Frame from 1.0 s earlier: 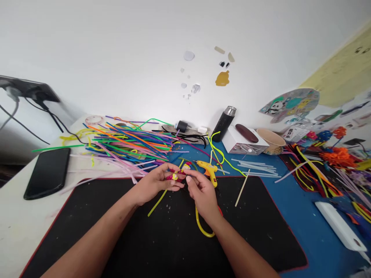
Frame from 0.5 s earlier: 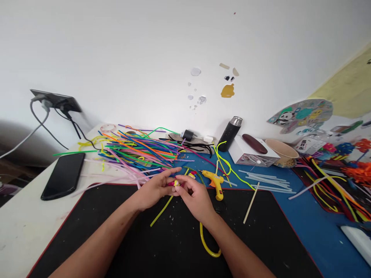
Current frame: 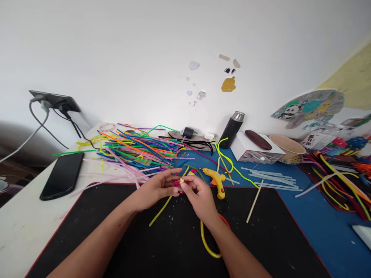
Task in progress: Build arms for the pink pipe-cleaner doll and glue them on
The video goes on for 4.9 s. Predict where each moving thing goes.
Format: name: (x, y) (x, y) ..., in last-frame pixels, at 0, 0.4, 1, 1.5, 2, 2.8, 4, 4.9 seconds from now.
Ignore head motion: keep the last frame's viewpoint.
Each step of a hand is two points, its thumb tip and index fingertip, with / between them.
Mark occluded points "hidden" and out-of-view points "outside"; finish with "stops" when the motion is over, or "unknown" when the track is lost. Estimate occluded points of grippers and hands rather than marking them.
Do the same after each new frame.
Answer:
small pink and yellow pipe-cleaner arm: (179, 182) (184, 184) (182, 183) (198, 173) (204, 169) (206, 169) (196, 174) (190, 164)
pink pipe-cleaner doll: (190, 175) (190, 175) (190, 175) (190, 175) (190, 175) (193, 181) (178, 166) (175, 160)
left hand: (181, 191)/(183, 172) (183, 186)/(180, 187) (184, 185)/(179, 184) (161, 161)/(157, 161) (179, 177)/(178, 178) (188, 183)/(184, 182) (178, 170)/(177, 171) (173, 167)/(177, 165)
right hand: (182, 182)/(181, 182) (188, 182)/(186, 183) (185, 184)/(183, 182) (201, 174)/(199, 176) (208, 170)/(206, 172) (211, 170)/(207, 173) (198, 175)/(197, 176) (190, 166)/(190, 168)

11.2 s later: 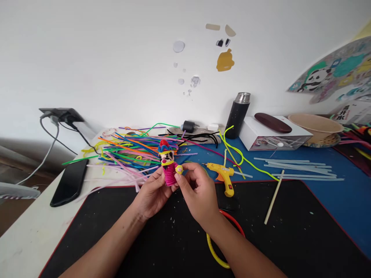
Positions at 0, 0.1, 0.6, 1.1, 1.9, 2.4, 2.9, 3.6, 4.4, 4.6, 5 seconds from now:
small pink and yellow pipe-cleaner arm: (178, 168) (179, 169) (181, 167) (180, 168) (183, 165) (181, 167) (197, 156) (189, 160) (176, 170) (173, 172) (173, 177)
pink pipe-cleaner doll: (168, 163) (169, 163) (171, 164) (171, 164) (173, 165) (172, 164) (174, 167) (180, 185) (157, 192) stops
left hand: (168, 174)/(173, 167) (169, 175)/(173, 168) (170, 176)/(172, 171) (169, 176)/(172, 170) (170, 177)/(176, 172) (171, 175)/(174, 173) (170, 171)/(170, 167) (182, 185)/(178, 189) (174, 177)/(173, 174) (172, 175)/(171, 174) (173, 177)/(172, 177)
right hand: (177, 174)/(179, 170) (178, 173)/(180, 170) (180, 172)/(181, 169) (180, 172)/(181, 169) (183, 169)/(183, 168) (180, 171)/(180, 170) (199, 157)/(199, 160) (191, 161)/(192, 163) (177, 170)/(179, 174) (173, 174)/(176, 176) (175, 172)/(177, 174)

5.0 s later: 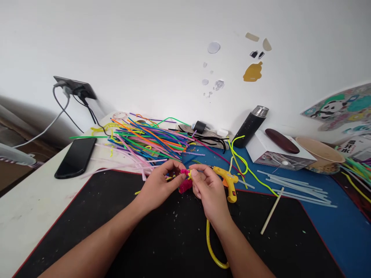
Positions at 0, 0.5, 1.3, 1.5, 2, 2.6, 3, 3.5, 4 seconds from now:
small pink and yellow pipe-cleaner arm: (187, 173) (183, 171) (179, 165) (180, 166) stops
yellow hot glue gun: (228, 180) (228, 180) (228, 180) (228, 180) (228, 179) (237, 177) (233, 173) (224, 172) (220, 175)
left hand: (187, 173)/(185, 173) (187, 170)/(184, 171) (182, 165)/(178, 166) (181, 165)/(178, 167) (181, 165)/(179, 166) (182, 166)/(179, 167) stops
right hand: (192, 169)/(190, 171) (188, 171)/(186, 175) (215, 168)/(213, 171) (231, 177)/(232, 178) (227, 185)/(234, 186) (239, 182)/(241, 186) (237, 179)/(231, 188) (227, 183)/(217, 187) (221, 185)/(208, 186)

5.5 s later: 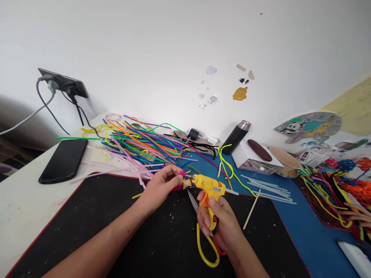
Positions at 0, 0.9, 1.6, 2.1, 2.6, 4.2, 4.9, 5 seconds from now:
right hand: (208, 195)/(196, 199) (203, 194)/(201, 201) (202, 194)/(203, 210) (200, 196)/(204, 216) (201, 196)/(205, 213) (213, 196)/(199, 201) (201, 194)/(199, 206) (200, 195)/(198, 204)

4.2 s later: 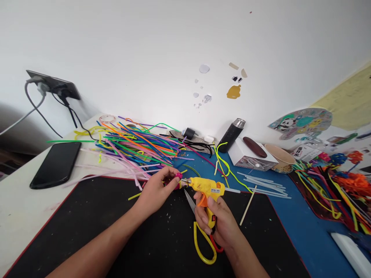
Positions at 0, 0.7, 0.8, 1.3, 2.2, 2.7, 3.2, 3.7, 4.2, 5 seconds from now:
right hand: (208, 194)/(195, 199) (196, 193)/(195, 204) (196, 193)/(194, 203) (195, 192)/(193, 199) (196, 192)/(193, 198) (197, 191)/(194, 198) (198, 192)/(196, 203) (198, 191)/(198, 205) stops

